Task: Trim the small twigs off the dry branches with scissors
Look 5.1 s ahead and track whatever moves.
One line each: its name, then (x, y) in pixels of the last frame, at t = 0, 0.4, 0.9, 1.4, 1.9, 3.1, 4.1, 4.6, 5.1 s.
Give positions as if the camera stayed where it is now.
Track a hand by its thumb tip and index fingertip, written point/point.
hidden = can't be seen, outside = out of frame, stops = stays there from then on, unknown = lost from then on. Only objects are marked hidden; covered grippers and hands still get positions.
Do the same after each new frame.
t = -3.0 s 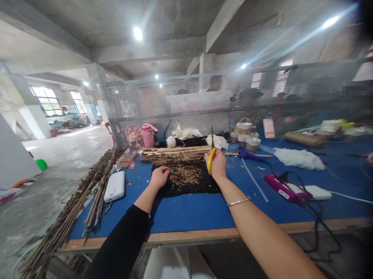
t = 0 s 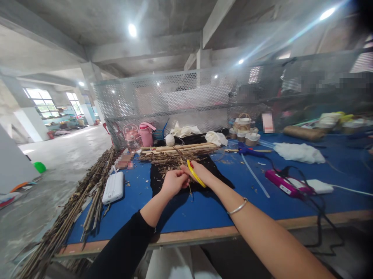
thin dry branch: (188, 181) (189, 181) (189, 183) (187, 182) (187, 181) (186, 180) (178, 174) (177, 172) (177, 171)
left hand: (188, 177)/(189, 180) (189, 177)/(189, 181) (188, 176)/(188, 181) (186, 177)/(188, 179) (184, 179)/(189, 178) (182, 178)/(187, 177) (182, 170)/(185, 174) (180, 168)/(182, 174) (179, 167)/(182, 173)
right hand: (181, 170)/(187, 169) (179, 168)/(186, 176) (179, 169)/(186, 178) (180, 172)/(187, 170) stops

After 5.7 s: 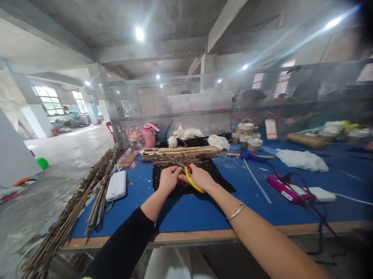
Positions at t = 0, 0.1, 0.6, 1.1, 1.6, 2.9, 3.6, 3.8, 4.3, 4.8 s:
left hand: (181, 168)/(182, 175) (181, 169)/(182, 175) (179, 167)/(182, 168) (172, 162)/(171, 161) (183, 166)/(181, 169) (182, 166)/(182, 167) (181, 166)/(181, 167) (181, 166)/(181, 166) (176, 165)/(178, 163) (180, 166)/(179, 164)

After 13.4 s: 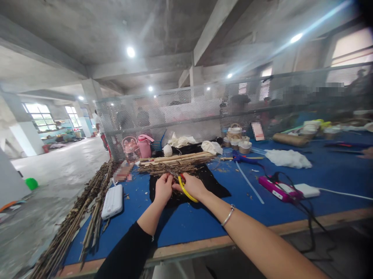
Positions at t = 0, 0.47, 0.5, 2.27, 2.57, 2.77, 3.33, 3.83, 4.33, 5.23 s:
scissors with yellow and red handles: (179, 178) (179, 179) (179, 179) hidden (209, 156) (209, 156) (209, 158) (202, 161) (207, 153) (196, 161)
thin dry branch: hidden hidden hidden hidden hidden (181, 168) (181, 168) (178, 165) (182, 162) (191, 182)
left hand: (172, 175)/(174, 180) (170, 175)/(172, 177) (170, 175)/(172, 177) (167, 168)/(166, 166) (167, 167)/(168, 168) (170, 171)/(170, 171) (170, 169)/(170, 171) (166, 167)/(167, 169) (180, 173)/(182, 170) (194, 184)/(192, 188)

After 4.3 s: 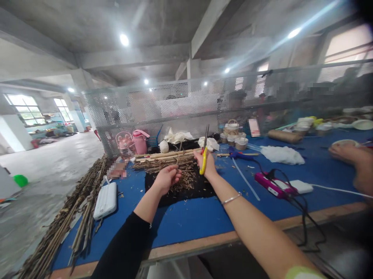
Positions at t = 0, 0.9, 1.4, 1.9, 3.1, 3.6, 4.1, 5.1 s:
scissors with yellow and red handles: (205, 150) (193, 158) (202, 157) (186, 167) (182, 169) stops
thin dry branch: (179, 159) (188, 179) (192, 174) (191, 191) (189, 193) (185, 196) (186, 197) (189, 196)
left hand: (177, 170)/(178, 167) (191, 181)/(189, 185) (180, 172)/(181, 179) (174, 169)/(176, 172) (178, 171)/(177, 174) (178, 171)/(177, 172) stops
right hand: (195, 149)/(196, 155) (185, 167)/(188, 167) (190, 162)/(195, 162) (180, 180)/(182, 176) (177, 182)/(181, 179) (177, 173)/(181, 177) (178, 174)/(180, 182) (177, 174)/(179, 181)

